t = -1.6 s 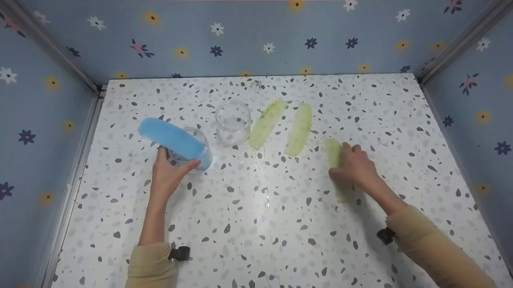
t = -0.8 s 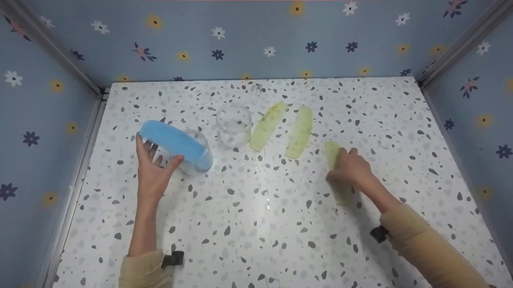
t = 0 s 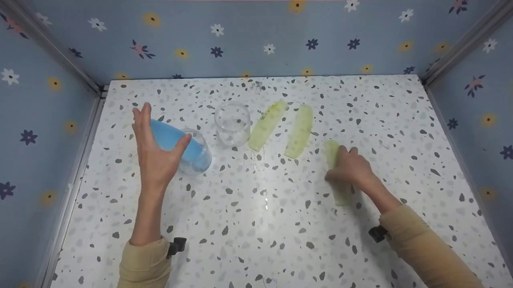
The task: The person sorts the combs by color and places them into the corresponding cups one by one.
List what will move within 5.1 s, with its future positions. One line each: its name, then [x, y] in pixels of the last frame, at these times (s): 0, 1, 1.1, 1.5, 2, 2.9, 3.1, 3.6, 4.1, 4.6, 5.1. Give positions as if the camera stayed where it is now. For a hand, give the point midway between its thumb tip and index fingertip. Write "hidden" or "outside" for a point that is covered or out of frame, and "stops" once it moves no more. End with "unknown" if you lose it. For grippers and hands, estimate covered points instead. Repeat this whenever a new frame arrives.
clear plastic cup: [233, 124] [233, 124] [233, 124] [233, 124] [234, 122] [239, 131] [240, 133] [243, 140] [247, 144] [250, 150] [251, 152]
light green comb: [336, 172] [336, 172] [336, 172] [336, 172] [337, 172] [342, 165] [342, 160] [344, 145] [338, 126] [324, 111] [298, 105]
left hand: [165, 116] [217, 110] [218, 111] [223, 112] [225, 113] [230, 124] [232, 126] [236, 133] [240, 138] [244, 143] [245, 144]
right hand: [328, 162] [328, 160] [328, 160] [329, 161] [328, 160] [336, 147] [338, 142] [343, 125] [337, 110] [321, 99] [296, 93]

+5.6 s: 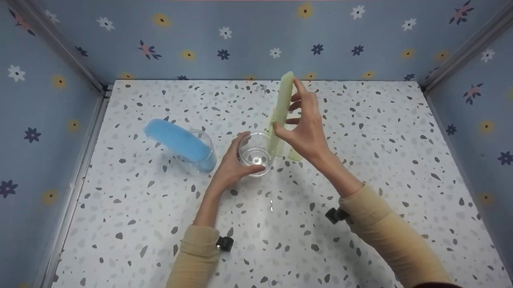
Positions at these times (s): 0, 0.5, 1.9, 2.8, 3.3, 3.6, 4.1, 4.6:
light green comb: [281, 114] [263, 122] [249, 139] stops
light green comb: [297, 153] [297, 153] [297, 153] [297, 153] [297, 153] [297, 153] [297, 153] [289, 131]
right hand: [279, 99] [258, 111] [256, 120] [280, 119] [285, 124] [290, 127] [294, 134] [295, 139]

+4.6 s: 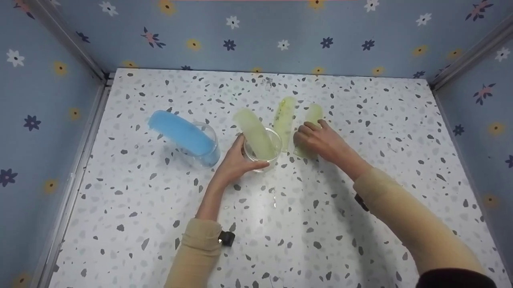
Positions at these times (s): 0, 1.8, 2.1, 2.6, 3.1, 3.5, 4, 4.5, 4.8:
light green comb: [309, 131] [314, 121] [316, 114] [320, 106] [315, 95] [302, 91] [278, 103] [265, 117] [263, 123]
right hand: [301, 135] [306, 116] [308, 110] [312, 99] [306, 90] [294, 87] [270, 98] [258, 113] [257, 118]

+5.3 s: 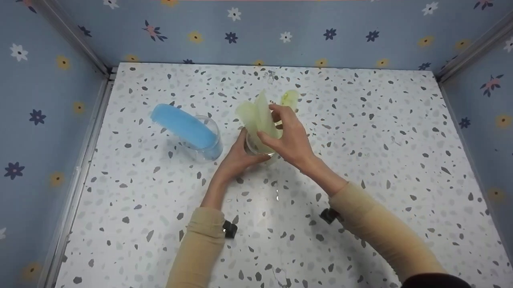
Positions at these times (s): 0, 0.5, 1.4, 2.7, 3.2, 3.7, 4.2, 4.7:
light green comb: [264, 120] [255, 127] stops
light green comb: [289, 104] [289, 104] [289, 104] [287, 111] [288, 111] [292, 111] [301, 117] [304, 114]
right hand: [258, 116] [264, 112] [282, 110] [277, 122] [278, 122] [279, 121] [288, 121] [296, 111]

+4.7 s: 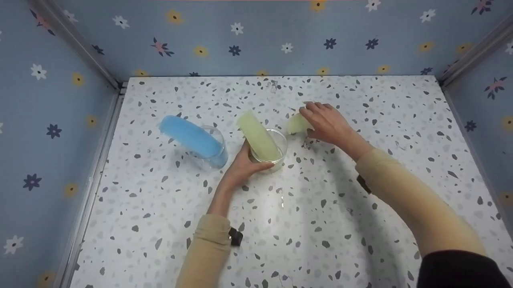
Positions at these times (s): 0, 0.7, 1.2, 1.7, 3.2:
light green comb: [304, 122] [303, 108] [302, 99] [298, 99] [267, 126]
right hand: [299, 119] [299, 105] [296, 97] [291, 92] [263, 119]

